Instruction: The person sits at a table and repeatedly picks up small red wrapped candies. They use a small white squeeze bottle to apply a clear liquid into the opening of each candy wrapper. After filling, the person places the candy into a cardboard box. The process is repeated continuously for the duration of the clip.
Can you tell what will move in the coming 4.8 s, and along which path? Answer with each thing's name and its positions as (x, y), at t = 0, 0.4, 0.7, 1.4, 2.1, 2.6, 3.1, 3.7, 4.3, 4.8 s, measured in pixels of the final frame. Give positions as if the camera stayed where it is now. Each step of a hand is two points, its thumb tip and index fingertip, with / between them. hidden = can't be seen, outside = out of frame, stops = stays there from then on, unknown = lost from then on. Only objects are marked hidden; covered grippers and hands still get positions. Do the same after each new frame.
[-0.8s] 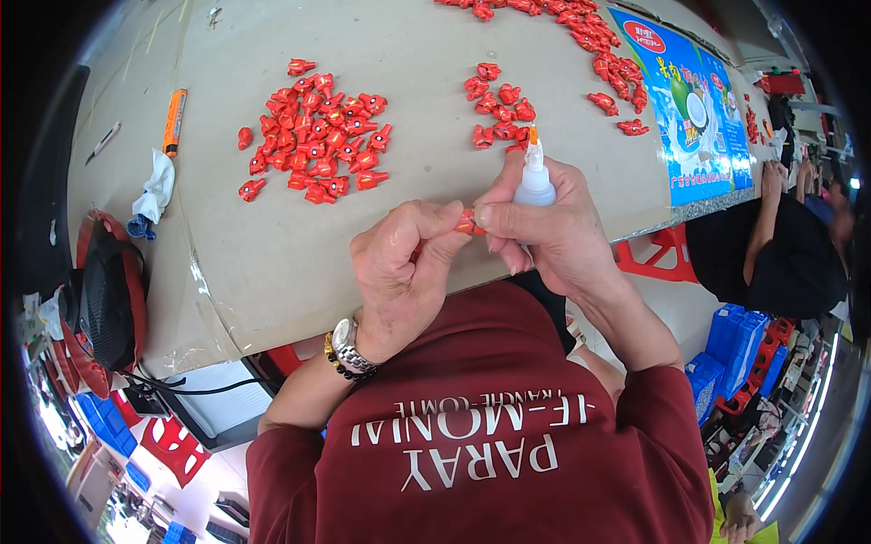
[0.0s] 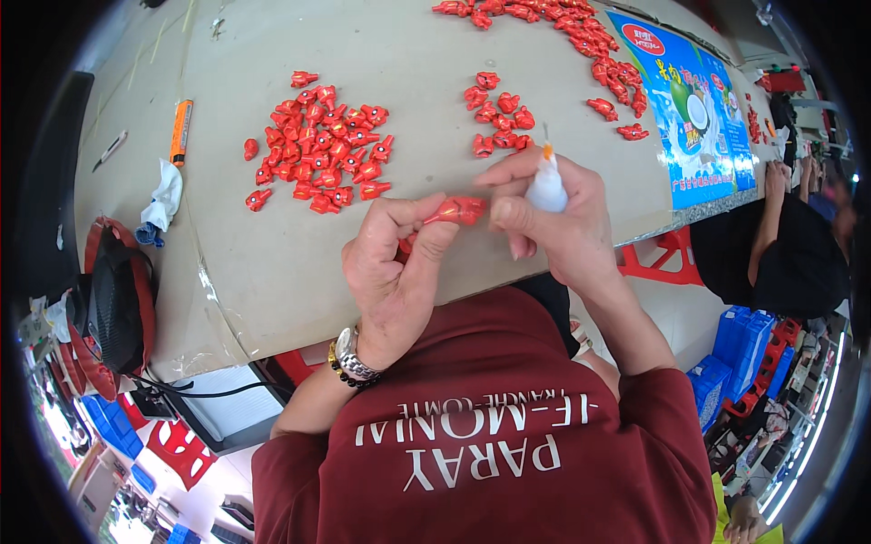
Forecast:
small white squeeze bottle: (547, 186) (537, 238) (533, 243) (533, 202) (627, 153) (631, 182) (543, 163) (584, 180) (538, 217) (533, 214)
long red candy-like piece: (457, 211) (460, 222) (461, 223) (458, 216) (587, 123) (585, 133) stops
handful of red candy-like pieces: (406, 246) (409, 256) (409, 255) (406, 258) (402, 263) (398, 259) (405, 255) (410, 265) stops
left hand: (447, 224)/(433, 205) (454, 229)/(441, 219) (455, 229)/(444, 220) (442, 222)/(436, 219) (424, 202)/(432, 166) (400, 196)/(433, 170) (403, 182)/(434, 141) (408, 195)/(428, 181) (400, 193)/(440, 200) (396, 195)/(439, 209)
right hand: (488, 206)/(488, 184) (474, 236)/(481, 215) (472, 236)/(480, 222) (469, 223)/(473, 205) (601, 139)/(612, 128) (586, 162)/(600, 142) (524, 190)/(532, 133) (572, 207)/(602, 162) (522, 237)/(549, 205) (515, 233)/(539, 203)

